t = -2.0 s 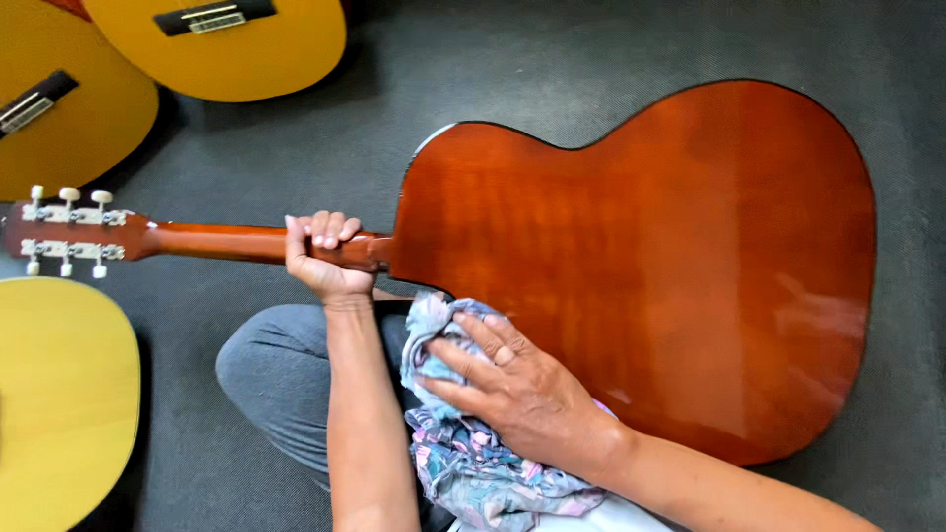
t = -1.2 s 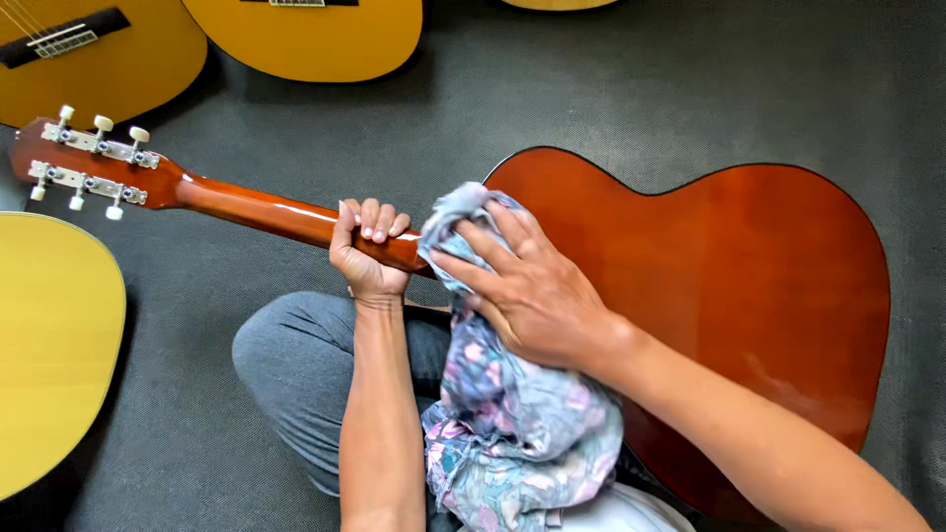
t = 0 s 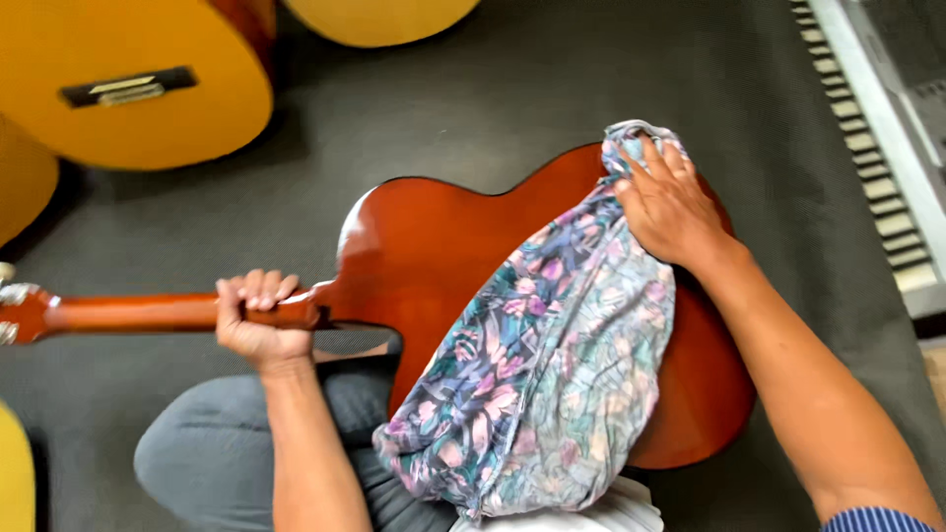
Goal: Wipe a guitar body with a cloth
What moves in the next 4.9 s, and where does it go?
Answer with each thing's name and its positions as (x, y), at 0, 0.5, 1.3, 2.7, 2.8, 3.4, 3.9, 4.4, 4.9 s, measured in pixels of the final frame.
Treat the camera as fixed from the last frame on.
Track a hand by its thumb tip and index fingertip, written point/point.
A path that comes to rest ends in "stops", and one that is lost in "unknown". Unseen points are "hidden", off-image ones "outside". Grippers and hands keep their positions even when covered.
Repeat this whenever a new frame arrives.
cutaway acoustic guitar with reddish-brown back: (480, 281) (482, 294) (481, 291) (476, 281) (468, 299) (477, 287) (478, 295) (509, 287) (547, 269)
blue and purple floral cloth: (554, 355) (595, 391) (523, 448) (505, 385) (506, 414) (526, 384) (528, 400) (440, 413) (474, 389)
right hand: (624, 191)/(621, 157) (708, 273)/(707, 224) (575, 427)/(576, 363) (494, 245)/(491, 197) (492, 310)/(485, 249) (513, 239)/(519, 190) (499, 276)/(508, 218) (332, 324)/(303, 278) (404, 247)/(394, 196)

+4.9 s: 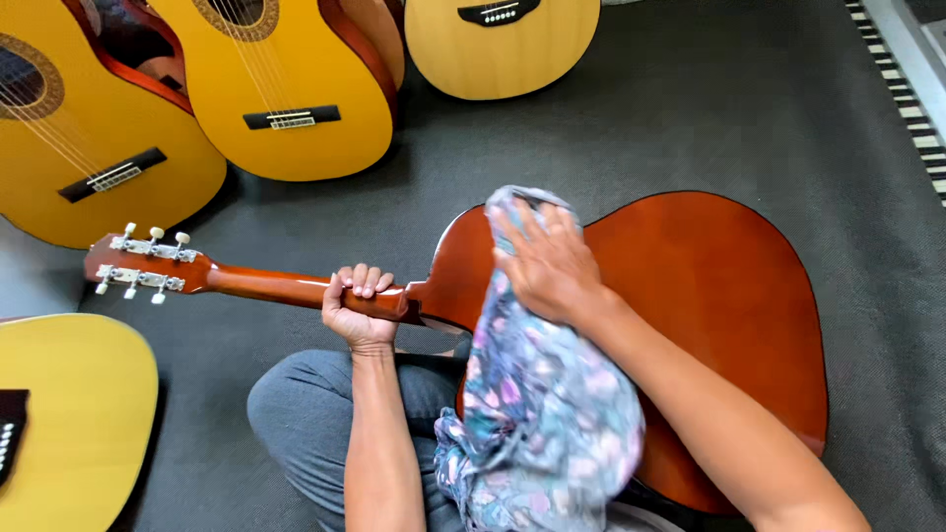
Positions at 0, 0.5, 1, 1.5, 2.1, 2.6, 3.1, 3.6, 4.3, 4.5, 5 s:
cutaway acoustic guitar with reddish-brown back: (621, 303) (578, 314) (574, 321) (595, 319) (558, 320) (550, 337) (560, 310) (573, 345) (587, 325) stops
blue and purple floral cloth: (540, 399) (523, 437) (527, 447) (545, 452) (541, 470) (619, 497) (641, 403) (591, 415) (533, 451) (526, 468) (522, 503)
right hand: (495, 260)/(493, 216) (448, 340)/(410, 312) (471, 376)/(440, 332) (499, 352)/(481, 310) (572, 439)/(564, 374) (737, 468)/(750, 408) (717, 270)/(745, 227) (556, 304)/(549, 248) (436, 357)/(406, 332) (439, 393)/(452, 371) (451, 429)/(454, 439)

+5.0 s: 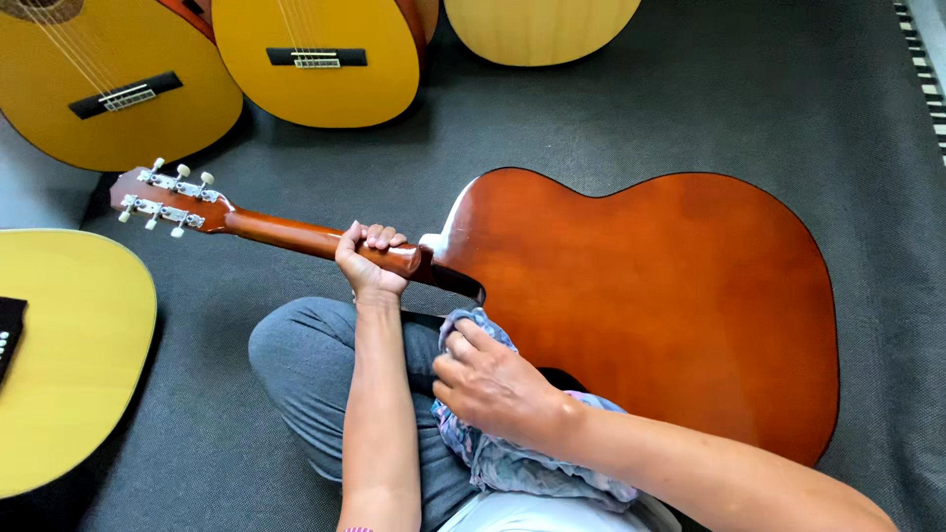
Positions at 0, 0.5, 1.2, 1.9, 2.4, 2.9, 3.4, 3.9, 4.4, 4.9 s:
cutaway acoustic guitar with reddish-brown back: (599, 296) (625, 262) (637, 237) (624, 222) (596, 224) (527, 203) (541, 186) (526, 189) (521, 187) (534, 190)
blue and purple floral cloth: (517, 451) (520, 411) (536, 371) (544, 344) (557, 330) (599, 302) (645, 278) (656, 273) (654, 276) (584, 314)
left hand: (361, 224)/(363, 243) (378, 230)/(379, 246) (372, 242)/(377, 254) (362, 243)/(366, 260) (364, 253)/(367, 268) stops
right hand: (454, 377)/(456, 386) (532, 329)/(482, 313) (543, 289)/(487, 261) (531, 272)/(488, 237) (525, 262)/(487, 222) (596, 201)/(602, 156) (824, 92)/(790, 75) (790, 99)/(757, 71) (759, 89)/(755, 53) (754, 180)/(724, 172)

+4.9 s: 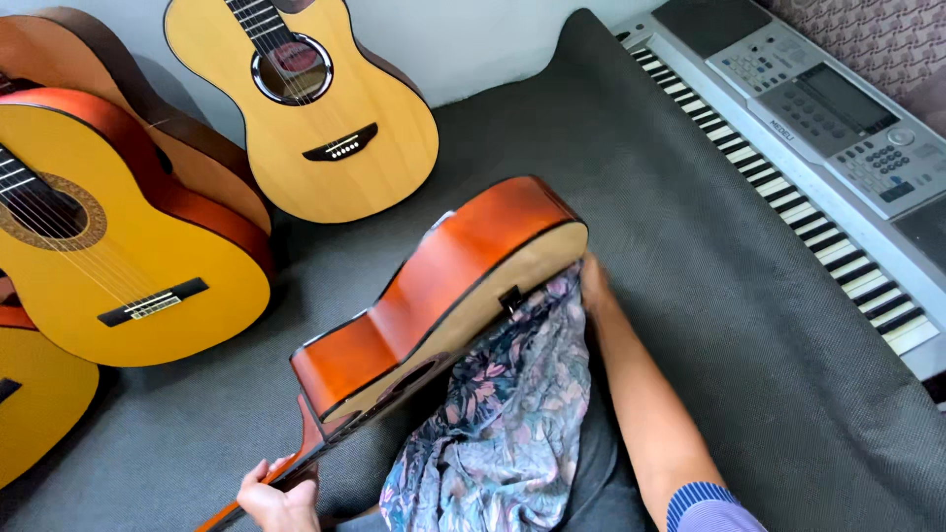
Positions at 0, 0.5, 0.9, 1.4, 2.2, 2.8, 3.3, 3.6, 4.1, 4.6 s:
cutaway acoustic guitar with reddish-brown back: (414, 318) (425, 318) (419, 305) (429, 293) (413, 296) (440, 289) (449, 283) (418, 306) stops
blue and purple floral cloth: (503, 421) (503, 414) (446, 462) (393, 520) (424, 504) (427, 519) (407, 521) (437, 484) (488, 412) (500, 411)
left hand: (268, 466)/(269, 478) (262, 462)/(264, 477) (241, 458)/(255, 477) (252, 439)/(268, 449) (251, 441)/(267, 445) (264, 437)/(275, 444) (274, 443)/(281, 452) (264, 457)/(265, 482) (268, 460)/(269, 468) (263, 468)/(267, 470)
right hand: (579, 240)/(558, 238) (579, 191)/(557, 178) (415, 269)/(397, 230) (287, 385)/(272, 357) (315, 415)/(268, 400) (336, 416)/(317, 405) (296, 363)/(309, 323) (370, 305)/(381, 288) (492, 173)/(475, 164) (565, 218)/(551, 209)

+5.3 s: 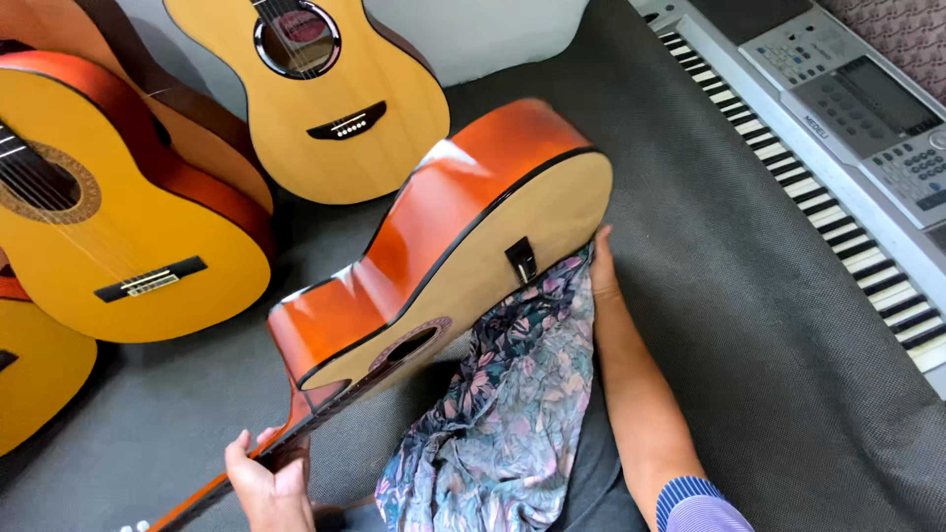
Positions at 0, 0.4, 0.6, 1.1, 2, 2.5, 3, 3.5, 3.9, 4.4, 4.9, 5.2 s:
cutaway acoustic guitar with reddish-brown back: (421, 273) (425, 258) (432, 275) (425, 290) (434, 344) (442, 354) (428, 341) (397, 301) (395, 286) (385, 275) (393, 257) (385, 266)
blue and purple floral cloth: (503, 406) (505, 419) (503, 419) (513, 423) (511, 460) (509, 463) (503, 437) (504, 409) (473, 404) (429, 446) (391, 482) (396, 486)
left hand: (249, 434)/(257, 446) (191, 420)/(204, 422) (169, 429)/(200, 428) (115, 475)/(153, 438) (185, 439)/(205, 457) (208, 434)/(218, 452) (196, 408)/(205, 426) (169, 395)/(206, 406) (184, 380)/(209, 395) (202, 371)/(206, 394) stops
right hand: (606, 225)/(589, 208) (607, 208)/(584, 190) (615, 220)/(610, 208) (624, 221)/(610, 219) (616, 237)/(630, 247) (624, 234)/(632, 239) (613, 201)/(618, 212) (546, 138)/(551, 155) (461, 145)/(462, 132) (327, 272)/(342, 216) (280, 329)/(275, 274) (252, 382)/(250, 335)

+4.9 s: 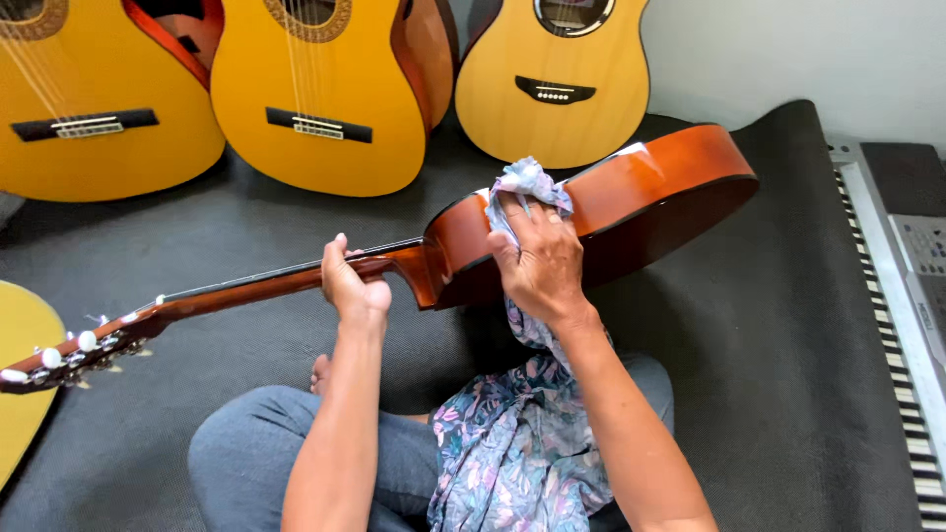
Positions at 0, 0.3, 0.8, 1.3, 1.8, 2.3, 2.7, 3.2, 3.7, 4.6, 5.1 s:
cutaway acoustic guitar with reddish-brown back: (562, 229) (553, 233) (570, 242) (564, 241) (550, 254) (538, 250) (500, 265) (514, 261) (513, 263) (548, 240) (549, 245)
blue and purple floral cloth: (517, 421) (510, 427) (514, 441) (535, 429) (552, 422) (580, 393) (555, 402) (595, 398) (585, 398) (487, 450) (503, 435)
left hand: (343, 235)/(337, 256) (345, 233)/(339, 258) (357, 236)/(345, 255) (354, 247)/(341, 265) (355, 254)/(343, 272) (347, 259)/(336, 276) (321, 270)/(313, 291) (321, 269)/(313, 291) (327, 267)/(323, 284) (338, 266)/(327, 280) (336, 265)/(328, 275)
right hand: (489, 240)/(497, 190) (422, 270)/(440, 229) (426, 275)/(436, 254) (516, 253)/(525, 210) (609, 231)/(620, 215) (751, 183)/(738, 185) (693, 257)/(674, 260) (768, 216)/(738, 210) (665, 195)/(664, 169) (427, 277)/(444, 236) (400, 323)/(411, 308)

